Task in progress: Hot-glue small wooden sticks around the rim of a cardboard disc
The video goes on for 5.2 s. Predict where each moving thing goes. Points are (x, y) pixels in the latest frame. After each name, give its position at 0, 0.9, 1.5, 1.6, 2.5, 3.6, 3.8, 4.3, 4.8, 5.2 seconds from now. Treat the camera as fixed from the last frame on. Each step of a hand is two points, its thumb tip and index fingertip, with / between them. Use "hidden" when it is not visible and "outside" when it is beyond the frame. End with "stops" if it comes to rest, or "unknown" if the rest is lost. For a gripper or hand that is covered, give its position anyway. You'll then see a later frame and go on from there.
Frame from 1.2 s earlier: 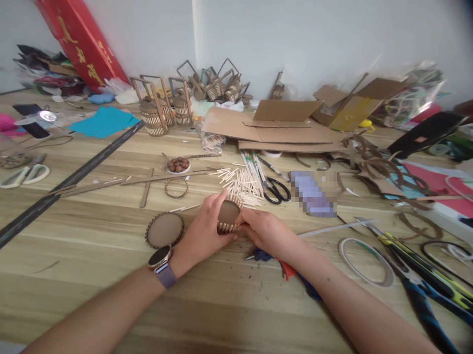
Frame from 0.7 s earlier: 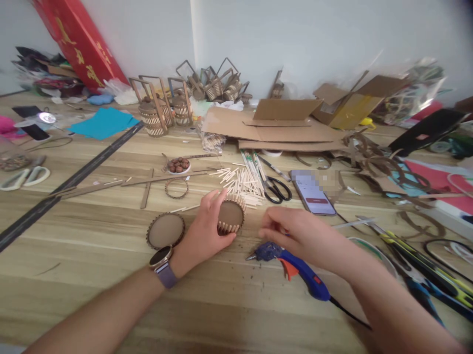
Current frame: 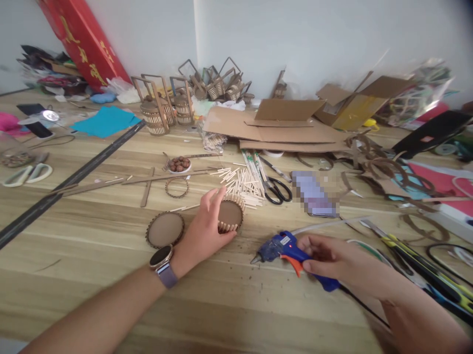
blue hot glue gun: (290, 249) (292, 235) (281, 243) (281, 243) (279, 243) (292, 235) (298, 246) (287, 258) stops
small wooden stick: hidden hidden hidden hidden hidden hidden hidden hidden (255, 203) (264, 197)
right hand: (299, 264)/(300, 260) (276, 246)/(272, 245) (268, 249)/(261, 244) (267, 249)/(261, 244) (266, 249)/(259, 242) (277, 238)/(273, 246) (289, 244)/(296, 265) (280, 219)/(280, 227) (260, 206)/(259, 212) (273, 207)/(258, 192)

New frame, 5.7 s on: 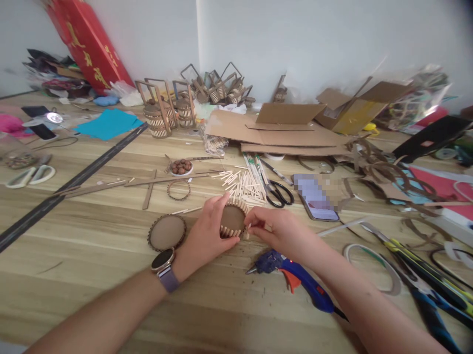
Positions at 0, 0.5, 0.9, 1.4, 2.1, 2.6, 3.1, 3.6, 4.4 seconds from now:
blue hot glue gun: (288, 265) (288, 265) (288, 265) (288, 265) (290, 260) (298, 247) (306, 233) (287, 243) (284, 244)
right hand: (254, 229)/(248, 230) (247, 230)/(241, 235) (247, 231)/(243, 236) (247, 231)/(242, 235) (302, 279)/(306, 277) unknown

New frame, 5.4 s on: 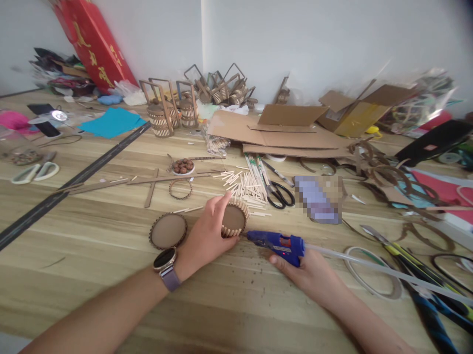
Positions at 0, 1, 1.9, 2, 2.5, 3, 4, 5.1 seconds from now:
blue hot glue gun: (282, 245) (295, 258) (292, 266) (292, 266) (292, 266) (292, 266) (292, 266) (289, 256)
small wooden stick: (259, 215) (259, 215) (256, 218) (258, 214) (245, 233) (243, 231) (241, 232) hidden
right hand: (269, 252)/(261, 240) (287, 263)/(298, 282) (264, 216)/(261, 220) (266, 215)/(260, 217) (251, 231)/(246, 236) (246, 230)/(242, 234) (249, 231)/(242, 233) (306, 276)/(304, 273)

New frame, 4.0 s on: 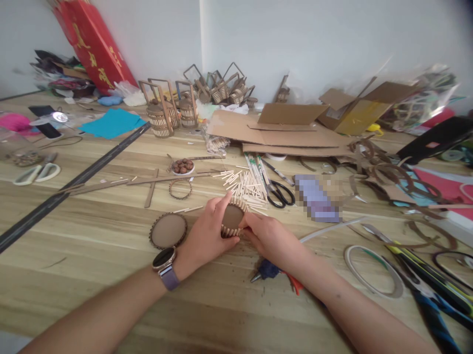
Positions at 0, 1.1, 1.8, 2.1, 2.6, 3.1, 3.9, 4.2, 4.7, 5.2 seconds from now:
blue hot glue gun: (279, 271) (288, 256) (294, 236) (294, 235) (284, 242) (282, 242) (280, 243) (281, 243) (290, 237) (291, 261)
right hand: (249, 231)/(242, 233) (306, 275)/(304, 272) (283, 255)/(291, 260) (276, 245)/(274, 245) (269, 249)/(261, 237) (267, 250)/(260, 237) (267, 248)/(262, 239) (268, 249)/(263, 240) (270, 242)/(266, 236) (288, 250)/(303, 271)

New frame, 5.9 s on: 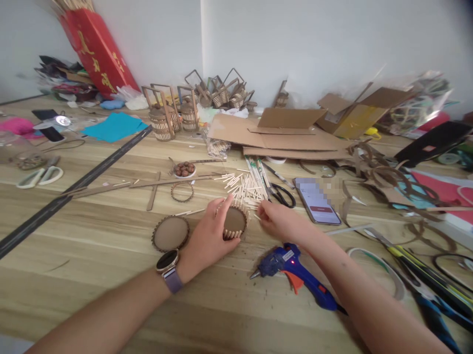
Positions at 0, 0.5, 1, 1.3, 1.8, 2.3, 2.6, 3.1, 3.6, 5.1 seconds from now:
blue hot glue gun: (291, 263) (291, 263) (291, 263) (291, 263) (291, 263) (291, 263) (291, 263) (291, 263) (291, 263) (296, 242)
small wooden stick: (258, 216) (261, 229) (244, 233) (244, 233) (244, 233) (243, 233) (242, 233) (241, 234) hidden hidden
right hand: (266, 219)/(259, 218) (265, 228)/(261, 233) (245, 231)/(241, 236) (244, 230)/(242, 234) (245, 231)/(248, 236) (244, 229)/(246, 234) (243, 227)/(246, 233) (242, 227)/(249, 235) (251, 227)/(251, 223) (281, 254)/(279, 254)

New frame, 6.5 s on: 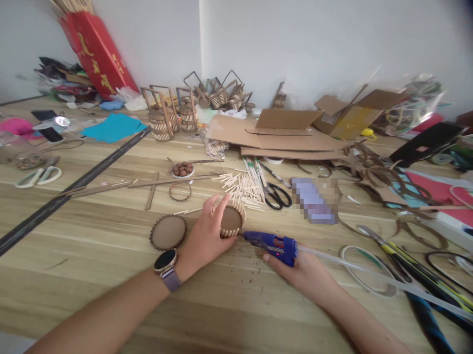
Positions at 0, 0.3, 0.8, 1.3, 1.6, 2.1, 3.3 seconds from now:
blue hot glue gun: (277, 246) (277, 246) (277, 246) (277, 245) (277, 246) (280, 243) (284, 254)
right hand: (264, 253)/(257, 240) (264, 252)/(257, 239) (264, 252)/(258, 240) (265, 252)/(257, 240) (264, 252)/(257, 240) (264, 248)/(258, 237) (258, 207)/(253, 213)

